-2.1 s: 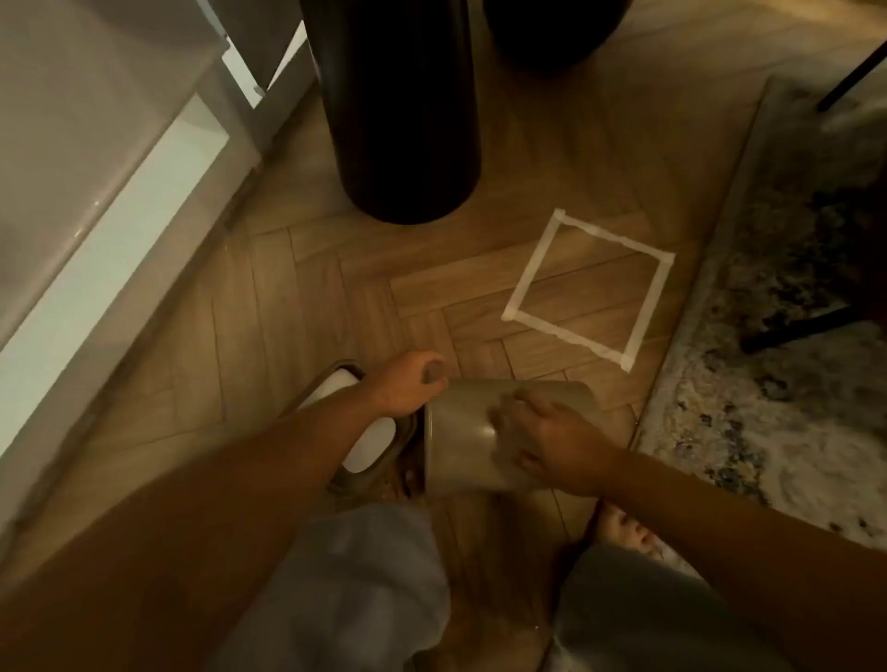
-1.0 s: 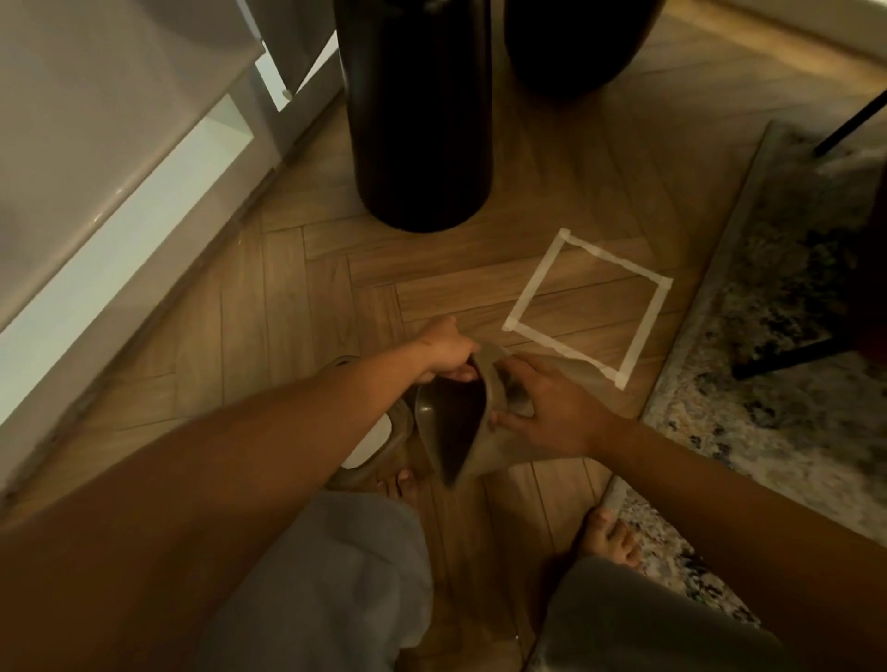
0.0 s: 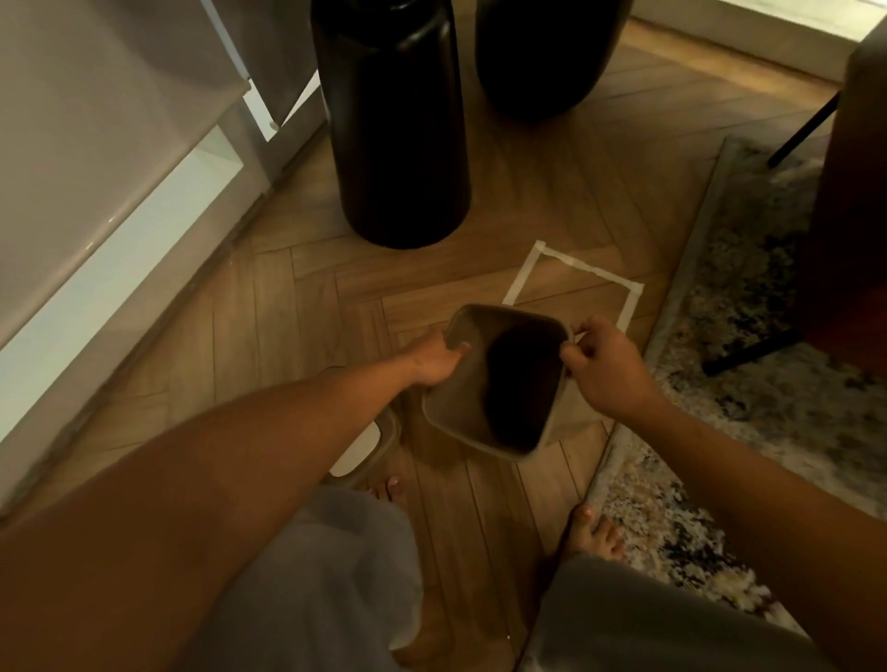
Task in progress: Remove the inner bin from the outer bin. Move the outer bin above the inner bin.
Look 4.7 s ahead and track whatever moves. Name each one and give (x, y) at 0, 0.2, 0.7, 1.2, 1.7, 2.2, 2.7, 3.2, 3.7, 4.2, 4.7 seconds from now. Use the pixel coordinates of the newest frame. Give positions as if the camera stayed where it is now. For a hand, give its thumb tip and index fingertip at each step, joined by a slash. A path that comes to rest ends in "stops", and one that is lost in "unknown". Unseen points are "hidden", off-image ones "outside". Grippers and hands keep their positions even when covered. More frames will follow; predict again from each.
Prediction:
beige trash can body: (510, 384) (516, 365) (529, 389) (541, 394) (531, 418) stops
beige and white swing lid: (355, 443) (355, 443) (355, 443) (355, 443) (355, 443) (355, 443) (355, 443) (349, 424) (331, 393) (358, 332) (495, 283)
left hand: (470, 340)/(459, 344) (457, 335)/(463, 313) (478, 366)/(490, 320) (478, 368)/(492, 323) (387, 335)/(380, 312) (280, 374)/(268, 358) (258, 415)/(248, 405) (280, 412)/(283, 406) (255, 369)/(258, 375) (250, 294)/(265, 293) (415, 212)/(421, 194)
right hand: (562, 343)/(568, 338) (597, 327)/(602, 311) (597, 388)/(590, 368) (601, 400)/(611, 366) (529, 304)/(542, 266) (403, 304)/(411, 278) (356, 356)/(368, 339) (352, 401)/(366, 398) (336, 359)/(348, 358) (384, 296)/(402, 265) (529, 288)/(559, 242)

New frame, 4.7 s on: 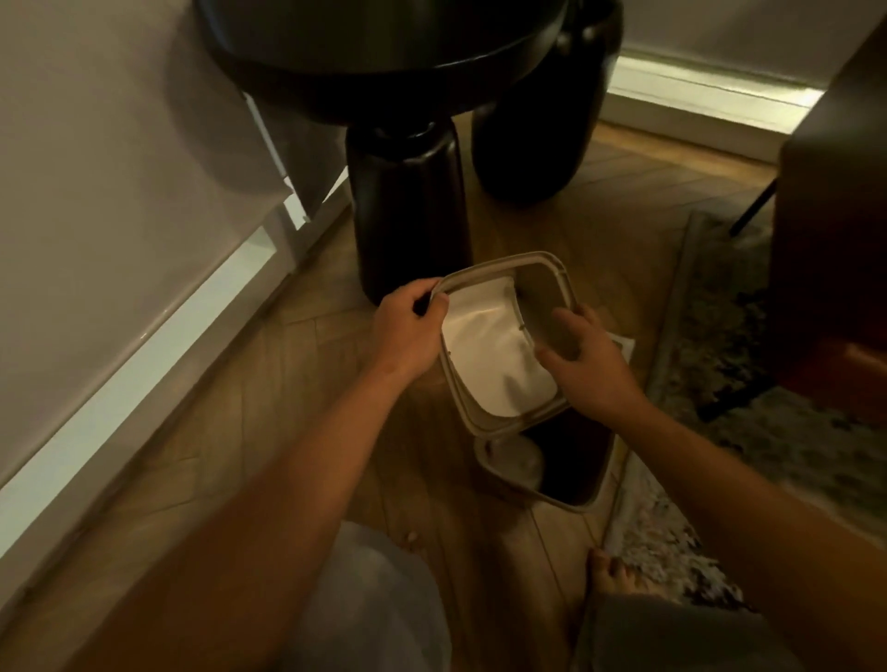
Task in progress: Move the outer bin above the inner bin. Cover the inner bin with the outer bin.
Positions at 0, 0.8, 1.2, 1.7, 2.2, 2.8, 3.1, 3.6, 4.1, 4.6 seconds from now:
beige and white swing lid: (504, 344) (555, 373) (587, 350) (555, 300) (537, 347) (538, 383) (545, 390) (547, 423) stops
left hand: (443, 292)/(446, 277) (552, 313)/(544, 333) (516, 294)/(550, 314) (496, 301)/(510, 304) (506, 352)/(484, 332) (510, 381)/(489, 361) (516, 392)/(500, 366) (516, 410)/(508, 382) stops
right hand: (535, 347)/(557, 310) (590, 382)/(575, 380) (652, 310)/(636, 303) (642, 287)/(622, 281) (610, 320)/(586, 351) (591, 370)/(592, 389) (599, 391)/(602, 402) (598, 440)/(602, 457) (596, 444)/(597, 464) (595, 449)/(593, 458)

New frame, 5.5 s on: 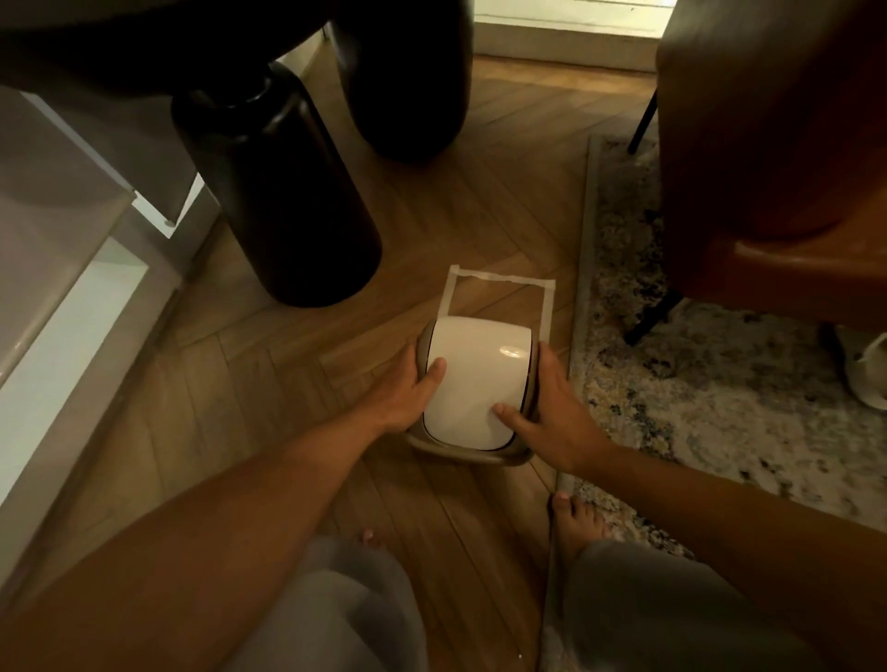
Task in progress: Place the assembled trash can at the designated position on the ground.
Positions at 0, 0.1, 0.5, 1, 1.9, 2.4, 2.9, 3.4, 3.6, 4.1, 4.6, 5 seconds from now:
beige trash can body: (471, 460) (472, 461) (457, 444) (467, 412) (496, 293) (506, 243) (501, 234) (502, 236) (501, 237) (503, 253) (505, 271) (503, 277)
beige and white swing lid: (477, 385) (477, 387) (474, 383) (473, 371) (501, 270) (510, 214) (508, 190) (506, 188) (507, 189) (508, 211) (510, 233) (509, 239)
left hand: (446, 356)/(428, 331) (452, 365)/(427, 331) (448, 385)/(420, 334) (454, 378)/(422, 328) (482, 276)/(454, 234) (498, 217)/(469, 191) (497, 226)/(457, 184) (482, 235)/(461, 190) (479, 235)/(459, 193) (479, 259)/(455, 210) (477, 283)/(455, 233) (475, 287)/(461, 237)
right hand: (492, 404)/(527, 337) (487, 415)/(530, 335) (481, 449)/(536, 347) (488, 444)/(539, 336) (509, 332)/(561, 242) (520, 268)/(569, 182) (519, 247)/(546, 182) (517, 241)/(544, 186) (516, 242)/(546, 187) (524, 266)/(553, 207) (526, 291)/(558, 224) (525, 295)/(558, 230)

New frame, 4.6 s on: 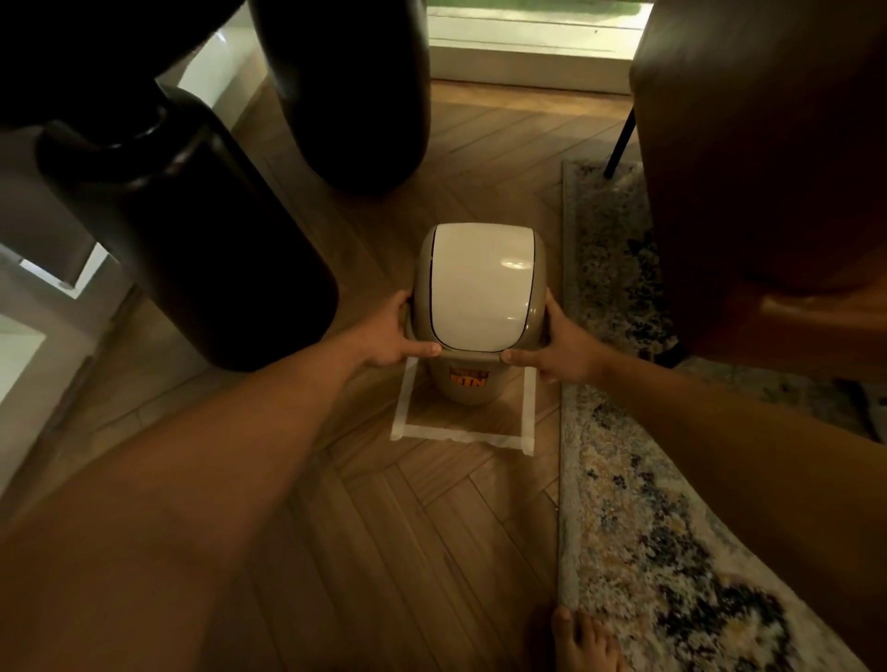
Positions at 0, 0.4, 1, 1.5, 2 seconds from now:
left hand: (442, 353)/(414, 287) (440, 359)/(421, 294) (438, 363)/(409, 308) (436, 354)/(411, 304) (428, 352)/(403, 309)
right hand: (504, 360)/(537, 275) (503, 368)/(538, 283) (508, 370)/(532, 306) (504, 362)/(535, 308) (518, 360)/(534, 319)

